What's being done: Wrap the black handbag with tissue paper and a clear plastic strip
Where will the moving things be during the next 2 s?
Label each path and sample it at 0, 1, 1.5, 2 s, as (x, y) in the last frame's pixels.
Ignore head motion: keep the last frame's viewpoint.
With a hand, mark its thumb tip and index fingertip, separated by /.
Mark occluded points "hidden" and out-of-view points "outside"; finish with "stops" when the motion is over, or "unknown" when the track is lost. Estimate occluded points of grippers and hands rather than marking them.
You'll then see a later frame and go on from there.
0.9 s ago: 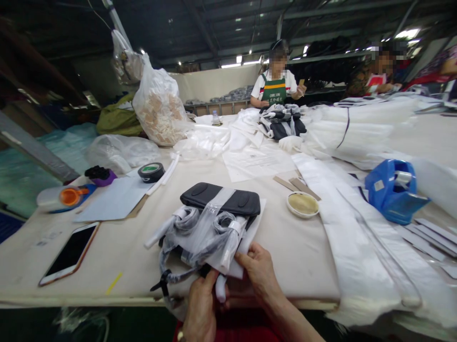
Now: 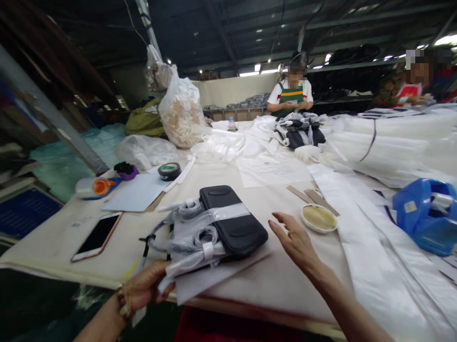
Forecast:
black handbag with wrapped straps: (218, 230) (209, 240) (206, 241) (218, 260)
left hand: (183, 259)/(175, 272) (163, 243)/(163, 253) (166, 244)/(161, 254) (186, 246)/(184, 256)

